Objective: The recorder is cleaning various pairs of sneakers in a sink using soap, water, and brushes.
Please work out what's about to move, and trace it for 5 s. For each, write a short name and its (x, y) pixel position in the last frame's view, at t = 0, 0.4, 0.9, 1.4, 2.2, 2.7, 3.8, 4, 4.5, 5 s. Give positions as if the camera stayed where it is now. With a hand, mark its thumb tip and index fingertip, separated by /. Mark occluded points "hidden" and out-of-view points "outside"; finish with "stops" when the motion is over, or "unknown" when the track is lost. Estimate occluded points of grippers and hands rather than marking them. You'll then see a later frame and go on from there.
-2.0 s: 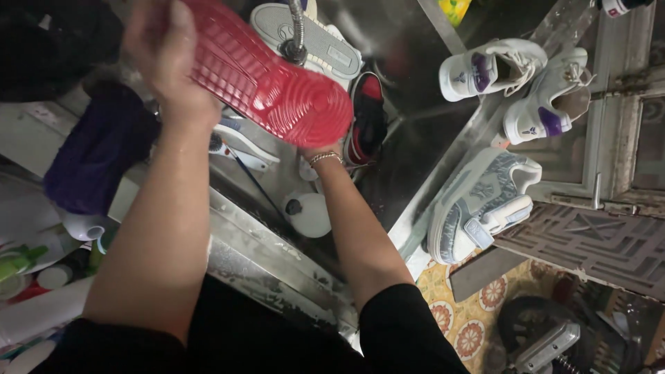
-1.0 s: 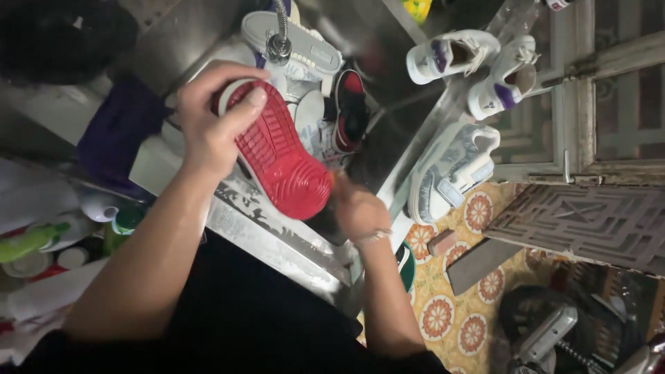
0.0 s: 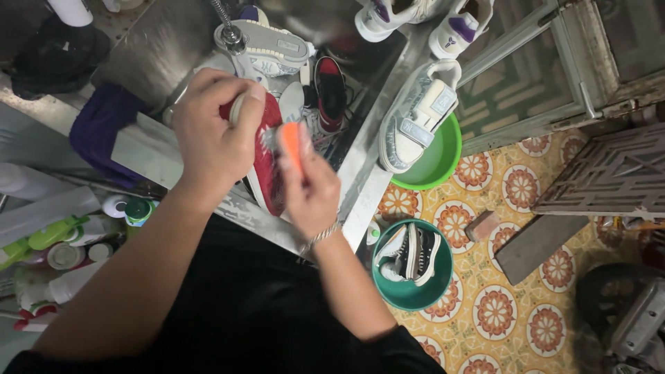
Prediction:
red and black sneaker with red sole: (262, 145) (263, 140) (267, 147) (275, 144) (274, 151) (275, 151) (289, 136) (289, 151) (246, 165) (179, 110)
orange scrub brush: (292, 150) (277, 159) (298, 168) (304, 164) (307, 167) (307, 169) (297, 167) (312, 155) (305, 136) (282, 176)
left hand: (256, 90)/(258, 92) (242, 79)/(260, 89) (248, 92)/(265, 98) (270, 100)/(271, 96) (270, 115)/(267, 102) (273, 115)/(270, 102) (270, 90)/(294, 109) (274, 97)/(294, 113) (240, 131)/(231, 104) (92, 84)/(95, 65)
right hand: (277, 166)/(297, 129) (278, 168)/(292, 135) (287, 176)/(307, 149) (290, 180)/(308, 152) (297, 175)/(314, 149) (297, 179)/(308, 156) (296, 174)/(323, 143) (305, 164)/(332, 136) (299, 152)/(315, 119) (279, 173)/(289, 160)

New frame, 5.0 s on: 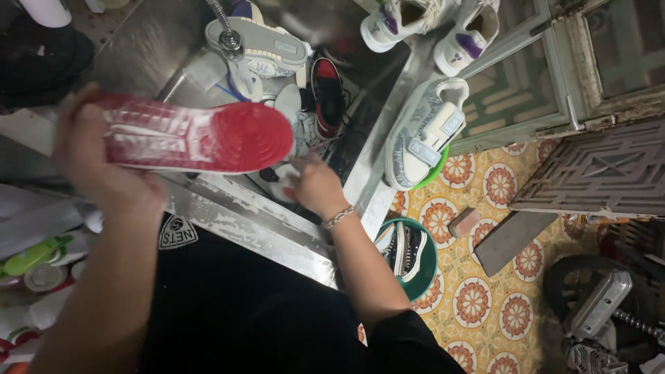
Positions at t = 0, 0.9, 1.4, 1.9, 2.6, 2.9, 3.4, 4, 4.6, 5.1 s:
red and black sneaker with red sole: (189, 135) (257, 80) (256, 73) (266, 60) (273, 69) (260, 69) (244, 78) (249, 73) (255, 64) (255, 62)
orange scrub brush: (290, 189) (302, 171) stops
left hand: (94, 115)/(93, 91) (204, 77)/(210, 65) (210, 71)/(216, 63) (220, 72)/(227, 69) (245, 73)/(259, 73) (248, 64)/(253, 66) (258, 134)/(261, 102) (246, 96)/(216, 67) (232, 74)/(231, 60) (228, 73)/(231, 59)
right hand: (285, 186)/(294, 171) (284, 68)/(279, 66) (284, 65)/(276, 64) (288, 55)/(285, 50) (287, 63)/(297, 59) (271, 67)/(268, 62) (250, 74)/(240, 87) (259, 61)/(254, 62) (255, 70)/(263, 59) (254, 68)/(261, 53)

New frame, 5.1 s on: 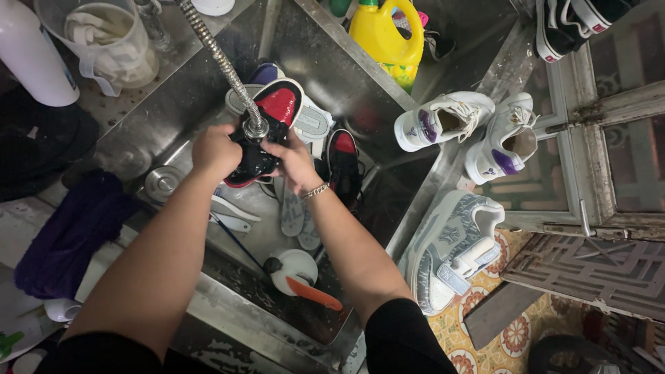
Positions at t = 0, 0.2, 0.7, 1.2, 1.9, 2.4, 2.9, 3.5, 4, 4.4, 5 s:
red and black sneaker with red sole: (264, 133) (268, 130) (277, 120) (286, 125) (285, 123) (288, 124) (295, 126) (302, 147) (324, 157) (336, 163) (304, 177)
left hand: (232, 142)/(237, 125) (237, 146)/(241, 142) (240, 147)/(245, 138) (256, 154)/(239, 138) (243, 138)/(245, 146) (255, 145)/(242, 130) (248, 141)/(251, 124) (255, 155)/(259, 153) (271, 167)/(271, 172) (263, 166)/(267, 164) (256, 144)/(285, 146)
right hand: (264, 145)/(271, 123) (268, 140)/(271, 126) (277, 130)/(278, 120) (285, 127)/(284, 124) (290, 123)/(288, 121) (287, 125)/(287, 123) (290, 127)/(290, 123) (298, 147)/(293, 142) (321, 164)/(331, 154) (326, 177)/(359, 162) (287, 201)/(335, 174)

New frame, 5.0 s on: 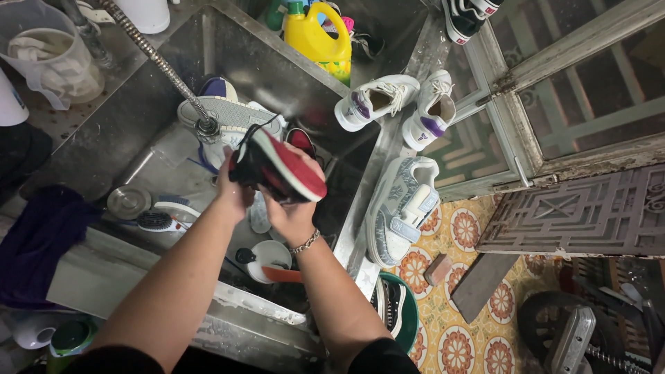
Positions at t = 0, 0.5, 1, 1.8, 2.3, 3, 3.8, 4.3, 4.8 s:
red and black sneaker with red sole: (276, 166) (276, 195) (491, 268) (391, 253) hidden hidden hidden hidden hidden
red and black sneaker with red sole: (301, 143) (301, 143) (301, 143) (301, 143) (299, 171) (262, 184) (285, 172) (276, 181) (157, 220)
left hand: (229, 148)/(257, 147) (218, 138)/(254, 138) (278, 160)/(283, 163) (281, 215)/(282, 200) (285, 205)/(285, 195) (215, 175)/(234, 185) (163, 76)/(138, 41) (212, 185)/(193, 151) (175, 266)/(96, 249)
right hand: (262, 184)/(299, 151) (303, 260)/(310, 203) (468, 328)/(459, 293) (389, 243)/(382, 242) (388, 280)/(390, 269) (302, 191)/(293, 184) (296, 160)/(302, 153) (300, 161)/(288, 164) (242, 226)/(230, 210)

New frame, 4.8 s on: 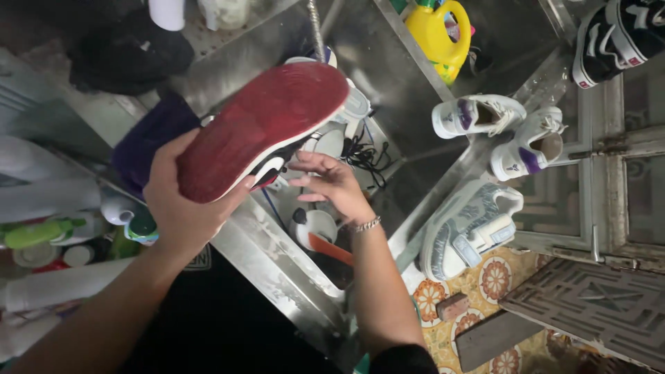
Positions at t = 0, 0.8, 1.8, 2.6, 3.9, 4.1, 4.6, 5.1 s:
red and black sneaker with red sole: (263, 130) (255, 124) (263, 151) (347, 299) (347, 285) (349, 286) (346, 280) (348, 274)
white scrub brush: hidden hidden (318, 212) (382, 282) (371, 256) (359, 248) (397, 258) (357, 262)
left hand: (254, 180)/(203, 133) (242, 175)/(195, 124) (249, 187)/(209, 143) (315, 308)/(315, 275) (301, 298)/(303, 269) (306, 297)/(304, 272) (301, 292)/(300, 261) (303, 290)/(299, 258)
right hand: (311, 174)/(305, 156) (305, 170)/(301, 161) (327, 223)/(331, 216) (376, 306)/(396, 279) (369, 277)/(369, 264) (363, 276)/(364, 264) (369, 278)/(386, 255) (358, 289)/(371, 263)

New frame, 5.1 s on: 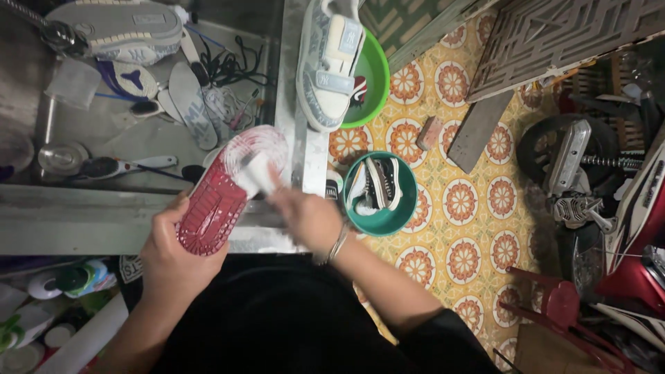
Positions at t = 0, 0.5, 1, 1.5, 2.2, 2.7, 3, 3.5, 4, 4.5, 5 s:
white scrub brush: (260, 175) (245, 186) (263, 160) (212, 214) (263, 156) (220, 217) (227, 217) (227, 236) (240, 190) (207, 223) (225, 198)
left hand: (224, 230)/(184, 209) (227, 229)/(184, 208) (230, 228)/(185, 201) (230, 228)/(182, 198) (227, 232)/(183, 207) (226, 229)/(177, 199) (225, 228)/(178, 195) (224, 228)/(178, 197) (226, 232)/(181, 200) (223, 233)/(181, 199) (229, 236)/(189, 201)
right hand: (278, 194)/(275, 166) (272, 212)/(265, 194) (270, 205)/(258, 185) (256, 221)/(238, 201) (277, 195)/(262, 179) (267, 218)/(240, 210) (260, 226)/(239, 211) (273, 230)/(258, 223) (257, 215)/(246, 205) (244, 222)/(229, 210) (257, 218)/(248, 216)

